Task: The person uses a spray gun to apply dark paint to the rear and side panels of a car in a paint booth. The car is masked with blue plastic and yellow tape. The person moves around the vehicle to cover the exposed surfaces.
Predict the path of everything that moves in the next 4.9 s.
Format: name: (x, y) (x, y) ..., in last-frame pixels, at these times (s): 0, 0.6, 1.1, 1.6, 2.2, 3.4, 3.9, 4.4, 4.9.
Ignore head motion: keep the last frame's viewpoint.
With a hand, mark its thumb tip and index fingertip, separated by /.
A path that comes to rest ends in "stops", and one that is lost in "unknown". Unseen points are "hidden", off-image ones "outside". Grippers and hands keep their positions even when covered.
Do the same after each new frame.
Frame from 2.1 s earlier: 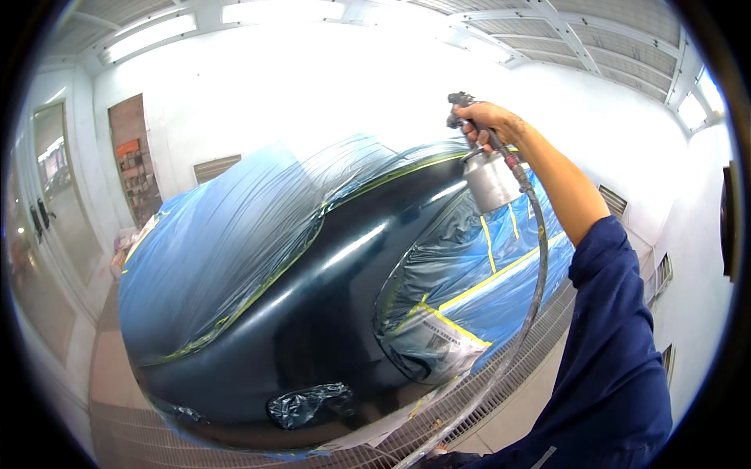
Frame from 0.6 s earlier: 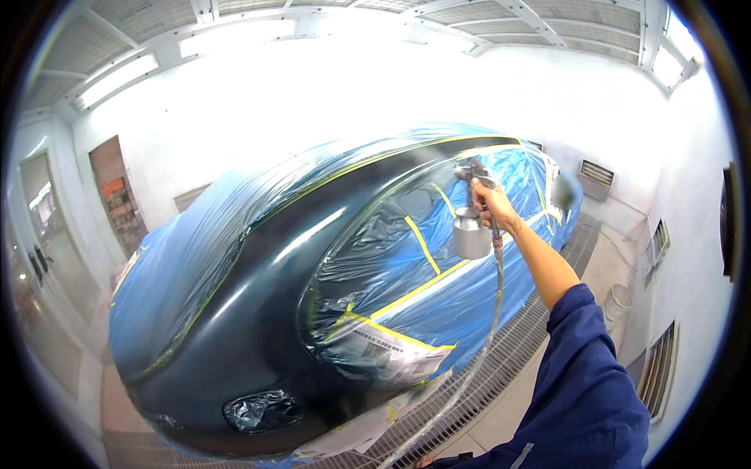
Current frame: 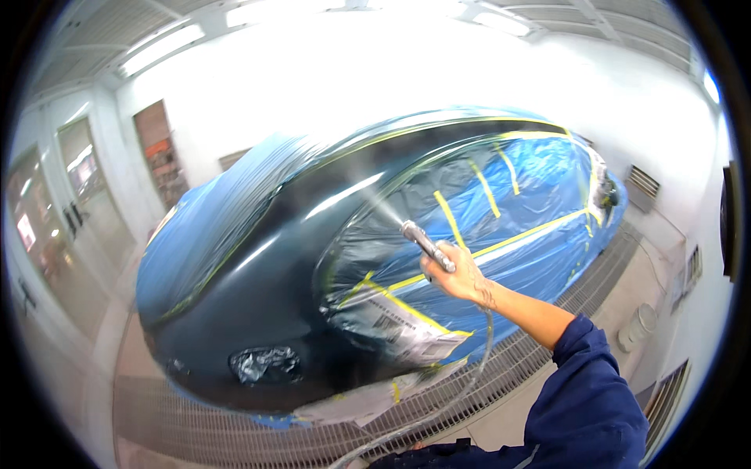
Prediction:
silver spray gun with paint cup: (432, 250) (435, 294) (271, 311) (157, 383) (302, 346) (131, 374) (159, 426) (151, 443) (165, 468)
gray air hose: (452, 405) outside outside outside (194, 465) (112, 427) (116, 418) (127, 436) (129, 446)
left hand: outside outside outside outside (154, 459)/(155, 453) (91, 400)/(93, 400) (96, 393)/(99, 393) (117, 409)/(121, 404) (134, 455)/(137, 449)
right hand: (425, 262)/(434, 263) (448, 269)/(445, 289) (258, 322)/(283, 326) (147, 379)/(160, 388) (306, 320)/(311, 344) (127, 367)/(133, 376) (155, 424)/(164, 427) (140, 442)/(151, 443) outside

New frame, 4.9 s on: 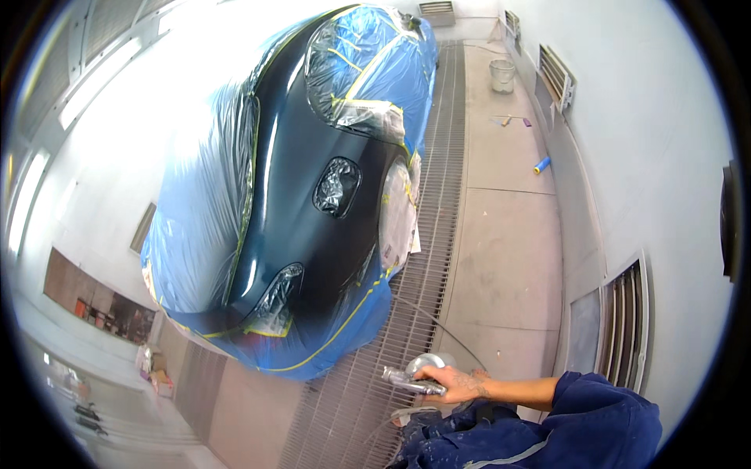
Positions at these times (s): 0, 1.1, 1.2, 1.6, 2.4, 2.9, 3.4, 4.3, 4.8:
silver spray gun with paint cup: (417, 376) (409, 413) (407, 413) (357, 360) (391, 205) (399, 186) (421, 170) (430, 362) (425, 406)
gray air hose: (375, 434) (473, 333) (468, 336) (447, 420) (454, 313) (443, 263) (431, 264) (394, 394) (379, 421)
beige cloth rag: hidden (406, 467) outside outside hidden hidden hidden hidden hidden
left hand: (391, 453)/(380, 452) outside outside outside outside (411, 440)/(407, 449) (413, 453)/(408, 457) (447, 448)/(442, 443) (408, 468)/(404, 462)
right hand: (421, 399)/(417, 382) (414, 427)/(406, 422) (412, 425)/(405, 420) (347, 368)/(355, 368) (381, 191)/(389, 204) (395, 170)/(397, 184) (420, 152)/(420, 163) (434, 371)/(430, 368) (427, 413)/(425, 415)

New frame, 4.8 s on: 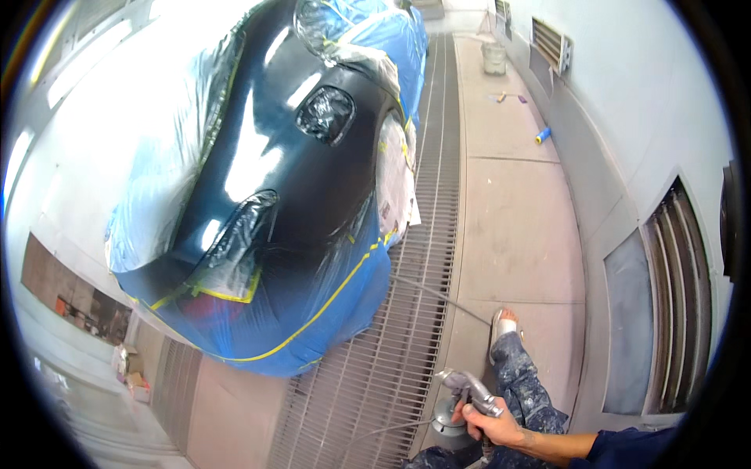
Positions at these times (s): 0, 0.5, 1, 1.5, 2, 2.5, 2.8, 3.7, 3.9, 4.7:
silver spray gun with paint cup: (460, 400) (512, 464) outside hidden hidden hidden hidden hidden hidden (75, 365)
gray air hose: (387, 430) (398, 468) outside outside hidden hidden hidden hidden outside (107, 402)
right hand: (465, 410)/(459, 414) (530, 468)/outside unknown

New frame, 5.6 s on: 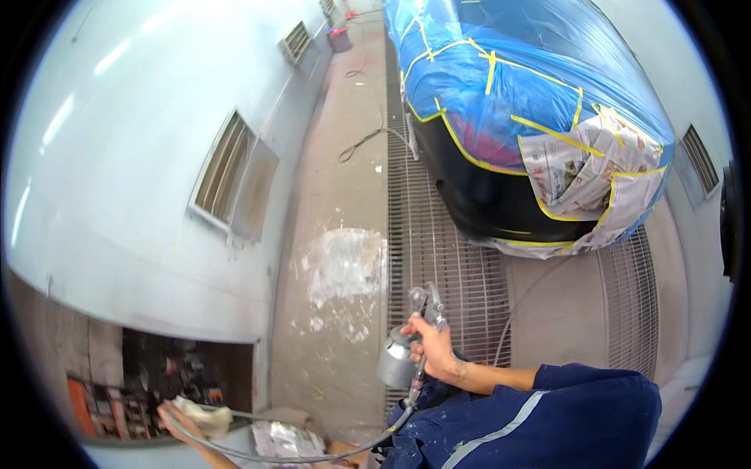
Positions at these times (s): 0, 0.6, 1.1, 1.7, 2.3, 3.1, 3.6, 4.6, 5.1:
silver spray gun with paint cup: (412, 334) (362, 216) (344, 180) (397, 202) (405, 206) (414, 204) (416, 204) (389, 192) (386, 188)
gray air hose: (307, 458) (239, 285) (351, 241) (350, 199) (359, 210) (331, 189) (325, 189) (363, 233) (345, 232)
beige cloth rag: (204, 419) (241, 233) (340, 150) (367, 185) (300, 207) (275, 288) (286, 283) hidden hidden
left hand: (169, 398)/(168, 398) (246, 215)/(249, 205) (328, 176)/(337, 177) (371, 189)/(379, 185) (312, 198)/(312, 195) (285, 277)/(291, 283) (292, 271)/(297, 281) (329, 203)/(330, 199) (335, 189)/(335, 189)
right hand: (415, 317)/(409, 326) (369, 213)/(363, 217) (330, 188)/(342, 181) (391, 199)/(392, 202) (410, 201)/(408, 204) (413, 197)/(418, 202) (417, 197)/(417, 203) (385, 191)/(387, 195) (377, 189)/(384, 188)

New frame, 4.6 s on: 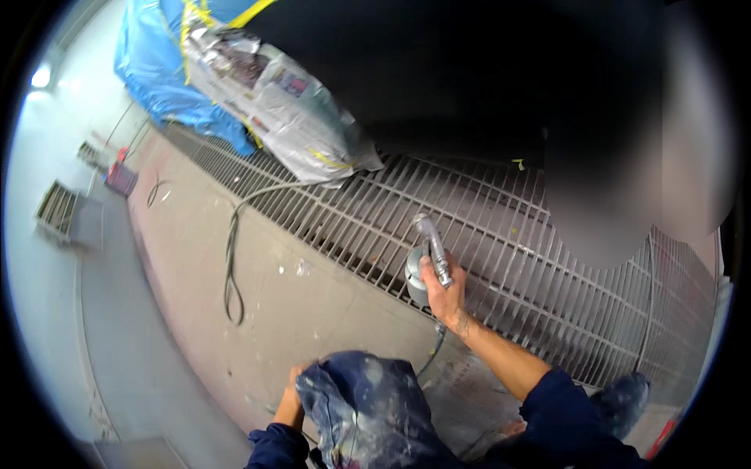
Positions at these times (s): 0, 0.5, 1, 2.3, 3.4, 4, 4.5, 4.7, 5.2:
silver spray gun with paint cup: (427, 258) (406, 259) (387, 261) (409, 255) (530, 283) (356, 230) (549, 270) (592, 292) (381, 211)
gray air hose: (429, 358) (405, 390) (367, 363) (401, 387) (431, 384) (399, 361) (440, 385) (448, 374) (404, 358)
beige cloth rag: hidden hidden (395, 370) hidden hidden hidden hidden hidden (263, 343)
left hand: (326, 389)/(317, 380) (303, 360)/(302, 357) (396, 301)/(406, 295) (313, 359)/(315, 349) (303, 348)/(307, 338) (251, 374)/(252, 365) (301, 337)/(312, 324) (298, 339)/(311, 324) (258, 353)/(262, 340)
right hand: (421, 263)/(426, 265) (390, 282)/(400, 264) (367, 276)/(382, 267) (400, 285)/(407, 269) (518, 290)/(516, 292) (342, 243)/(360, 244) (550, 279)/(536, 292) (602, 295)/(580, 309) (356, 224)/(373, 230)

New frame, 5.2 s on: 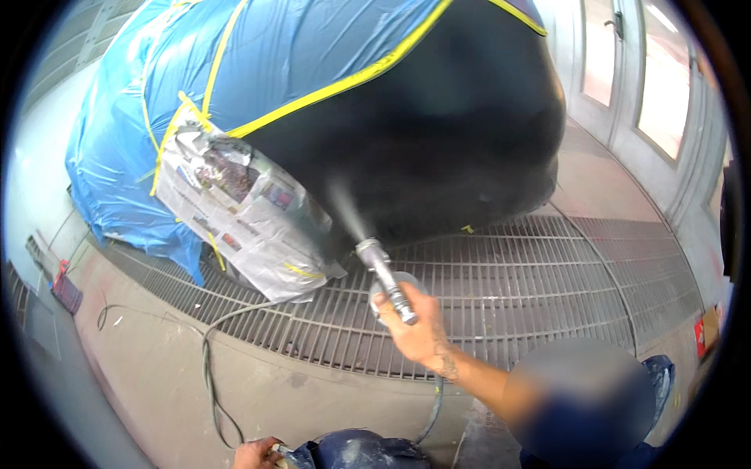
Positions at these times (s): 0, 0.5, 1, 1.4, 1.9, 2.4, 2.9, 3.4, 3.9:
silver spray gun with paint cup: (388, 284) (429, 260) (592, 232) (376, 235) (356, 193) (633, 166) (553, 98) (603, 107) (597, 81)
gray air hose: (432, 422) (444, 423) (451, 411) (426, 409) (396, 414) (518, 408) (584, 367) (623, 368) (581, 392)
beige cloth rag: (283, 460) (292, 452) (287, 450) (283, 449) (277, 448) (367, 406) (325, 453) outside outside
left hand: outside/(279, 457) (293, 444)/(297, 433) (323, 427)/(327, 415) (279, 451)/(278, 438) (272, 433)/(271, 423) (356, 418)/(356, 402) outside outside outside
right hand: (374, 298)/(383, 304) (428, 264)/(426, 281) (600, 227)/(588, 257) (362, 235)/(373, 254) (343, 169)/(358, 208) (646, 141)/(644, 173) (567, 89)/(546, 133) (604, 94)/(612, 124) (588, 63)/(593, 96)

